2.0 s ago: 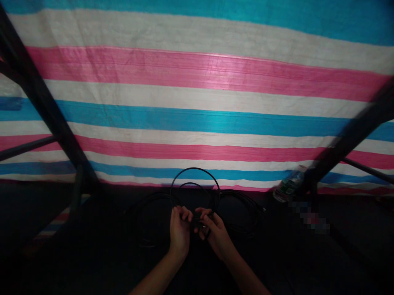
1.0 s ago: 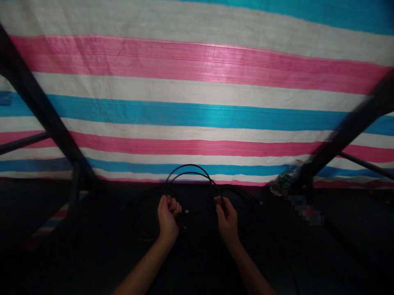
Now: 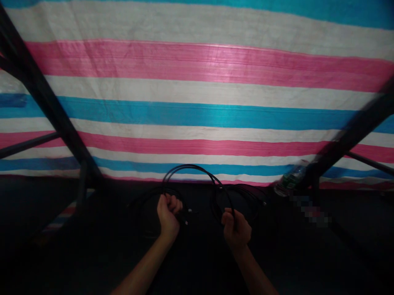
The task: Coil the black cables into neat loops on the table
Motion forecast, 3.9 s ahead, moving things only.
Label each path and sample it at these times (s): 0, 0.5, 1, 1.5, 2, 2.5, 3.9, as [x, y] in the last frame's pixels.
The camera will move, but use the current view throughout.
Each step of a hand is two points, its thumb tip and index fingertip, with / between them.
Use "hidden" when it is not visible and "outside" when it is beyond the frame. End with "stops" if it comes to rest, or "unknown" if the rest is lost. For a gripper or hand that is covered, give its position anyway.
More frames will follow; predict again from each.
black cable: [196, 195] [199, 192] [201, 189] [200, 187] [197, 189] [200, 186] [199, 205]
left hand: [165, 193]/[170, 204] [179, 198]/[183, 208] [184, 200]/[188, 206] [182, 199]/[185, 205] [181, 204]/[186, 208] [186, 205]/[192, 207] [178, 190]/[179, 205]
right hand: [225, 214]/[224, 210] [221, 199]/[217, 211] [215, 203]/[213, 205] [228, 198]/[221, 201] [215, 200]/[207, 203] [209, 209]/[208, 204] [217, 199]/[215, 196]

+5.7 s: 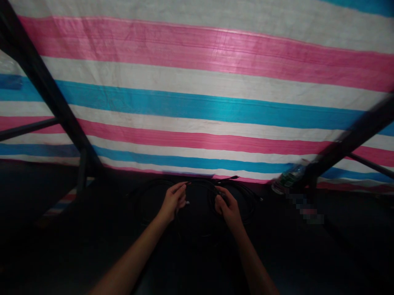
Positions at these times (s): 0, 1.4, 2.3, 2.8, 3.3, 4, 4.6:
black cable: [199, 208] [198, 214] [194, 214] [195, 220] [194, 233] [187, 221] [189, 208]
left hand: [188, 186]/[189, 183] [193, 192]/[191, 195] [183, 183]/[178, 190] [193, 194]/[195, 192] [203, 214]/[206, 202] [182, 191]/[176, 193] [170, 187]/[173, 191]

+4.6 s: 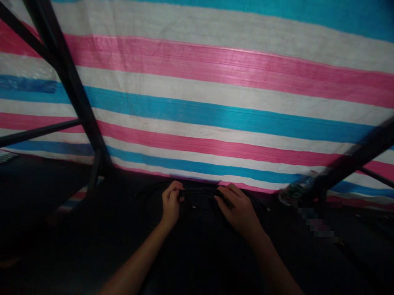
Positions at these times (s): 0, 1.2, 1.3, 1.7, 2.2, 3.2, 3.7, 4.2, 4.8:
black cable: [198, 211] [200, 198] [199, 193] [188, 183] [202, 193] [209, 196] [204, 199] [206, 211] [202, 223]
left hand: [179, 190]/[183, 194] [178, 180]/[178, 193] [174, 178]/[175, 191] [164, 173]/[166, 187] [182, 183]/[182, 195] [195, 198]/[198, 213] [190, 186]/[189, 195] [199, 193]/[194, 202] [196, 194]/[188, 204]
right hand: [218, 196]/[214, 190] [222, 195]/[228, 201] [226, 193]/[229, 199] [233, 197]/[231, 199] [223, 193]/[219, 197] [223, 205]/[219, 211] [216, 202]/[218, 199] [219, 195]/[217, 200] [213, 205]/[215, 211]

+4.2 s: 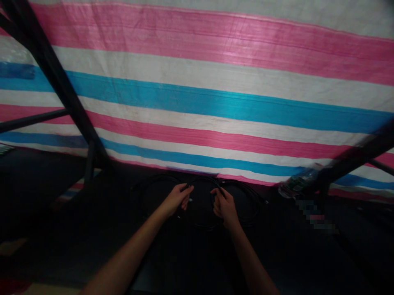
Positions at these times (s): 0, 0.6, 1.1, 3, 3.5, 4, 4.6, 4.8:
black cable: [202, 204] [197, 216] [171, 202] [161, 197] stops
left hand: [195, 186]/[190, 195] [191, 187]/[184, 197] [159, 173]/[155, 182] [218, 202]/[221, 198] [226, 217]/[226, 205] [221, 219]/[225, 214] [224, 219]/[228, 203] [224, 219]/[227, 198]
right hand: [216, 188]/[213, 193] [209, 198]/[211, 204] [189, 200]/[187, 191] unknown

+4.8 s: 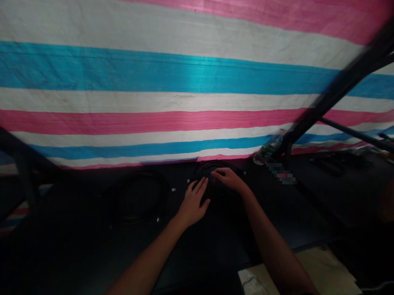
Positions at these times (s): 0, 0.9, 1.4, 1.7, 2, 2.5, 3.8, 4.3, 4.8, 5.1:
black cable: [219, 187] [221, 193] [221, 192] [220, 191] [218, 187] [209, 187] [199, 234] [202, 239] [195, 243] [191, 245]
left hand: [208, 200]/[209, 180] [197, 187]/[199, 182] [195, 187]/[195, 181] [189, 185]/[189, 175] [187, 182]/[188, 173] [181, 176]/[181, 171] [197, 183]/[201, 182] [200, 192]/[198, 194] [195, 195]/[194, 200] [195, 196]/[196, 199]
right hand: [211, 175]/[212, 180] [216, 170]/[214, 170] [250, 154]/[243, 161] [257, 153]/[247, 159] [237, 157]/[234, 157] [227, 164]/[223, 160] [210, 178]/[208, 189] [200, 198]/[205, 201] [208, 193]/[210, 197] [212, 192]/[209, 192]

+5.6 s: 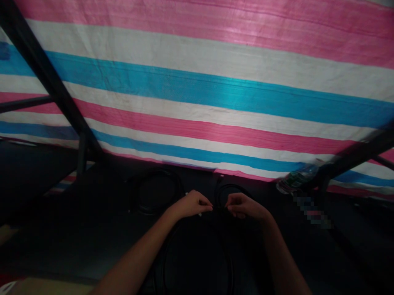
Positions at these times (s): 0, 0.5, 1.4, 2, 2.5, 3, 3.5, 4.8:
black cable: [197, 252] [194, 253] [196, 248] [193, 249] [192, 246] [192, 245] [192, 247] [197, 237]
black cable: [235, 204] [235, 204] [235, 204] [235, 204] [235, 204] [235, 204] [236, 207] [248, 206]
left hand: [213, 211]/[214, 211] [211, 215]/[212, 217] [213, 215]/[215, 215] [208, 213]/[210, 213] [210, 209]/[211, 209] [211, 210]/[213, 204] [212, 212]/[213, 210] [211, 203]/[213, 202]
right hand: [228, 211]/[228, 210] [229, 221]/[224, 219] [227, 217]/[221, 215] [235, 218]/[230, 219] [214, 211]/[210, 210] [217, 199]/[217, 205] [223, 194]/[224, 195] [227, 188]/[226, 188]

